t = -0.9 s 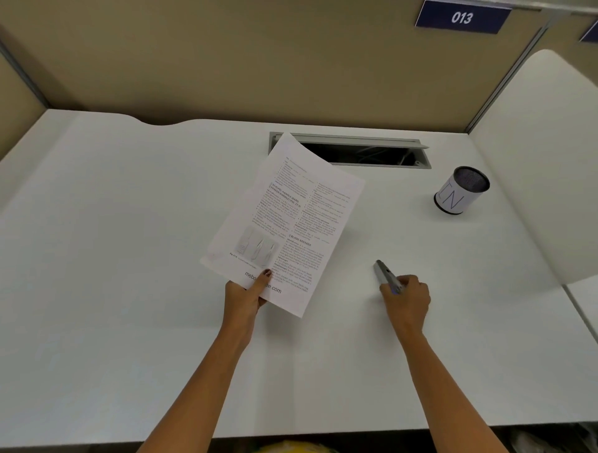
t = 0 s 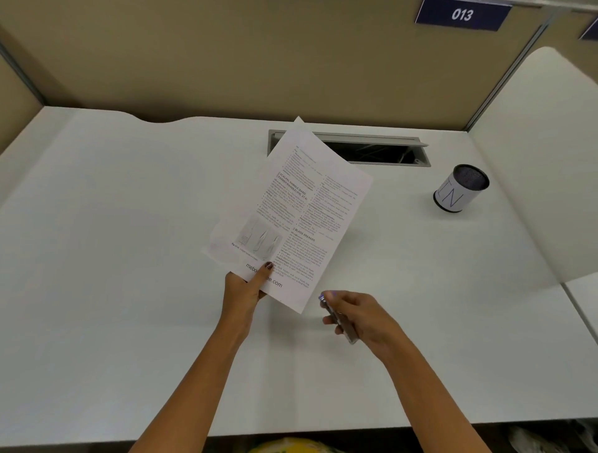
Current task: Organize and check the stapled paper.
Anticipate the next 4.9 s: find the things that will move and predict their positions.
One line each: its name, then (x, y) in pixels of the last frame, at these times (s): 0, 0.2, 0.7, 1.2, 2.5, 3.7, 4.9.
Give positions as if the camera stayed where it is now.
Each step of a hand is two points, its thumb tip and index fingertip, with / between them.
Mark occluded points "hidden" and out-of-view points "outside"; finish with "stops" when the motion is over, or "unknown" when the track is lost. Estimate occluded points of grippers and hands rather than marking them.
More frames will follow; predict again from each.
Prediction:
printed paper sheets: (292, 215) (292, 215) (279, 212) (282, 210) (290, 216) (285, 218) (268, 183)
small silver and blue stapler: (338, 318) (328, 313) (335, 308) (317, 312) (319, 311) (378, 280) hidden
left hand: (271, 266)/(254, 245) (271, 265)/(254, 244) (263, 264)/(246, 242) (262, 262)/(246, 244) (269, 263)/(252, 247) (266, 262)/(252, 243) (206, 206)/(189, 189)
right hand: (325, 291)/(319, 297) (319, 287)/(307, 296) (321, 278)/(312, 293) (302, 287)/(295, 302) (300, 294)/(297, 296) (370, 280)/(384, 279) (314, 199)/(312, 195)

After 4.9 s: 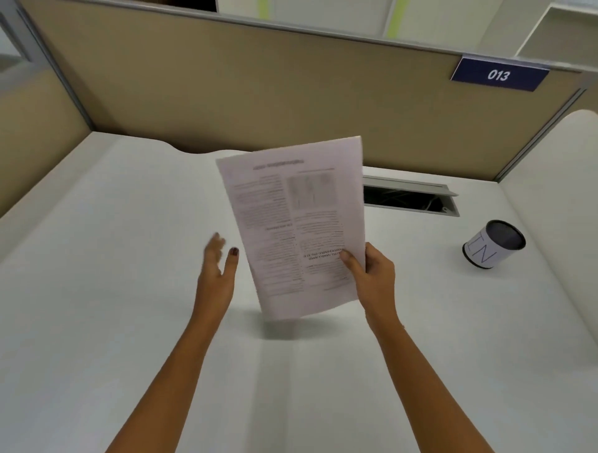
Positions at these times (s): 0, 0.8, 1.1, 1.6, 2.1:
printed paper sheets: (299, 232) (269, 185) (262, 186) (256, 183) (254, 184)
left hand: (235, 249)/(219, 229) (233, 210)/(226, 202) (228, 204)/(224, 198) (233, 201)/(224, 187) (249, 205)/(239, 200)
right hand: (343, 250)/(342, 247) (298, 204)/(301, 200) (287, 199)/(292, 195) (281, 203)/(292, 192) (274, 212)/(287, 195)

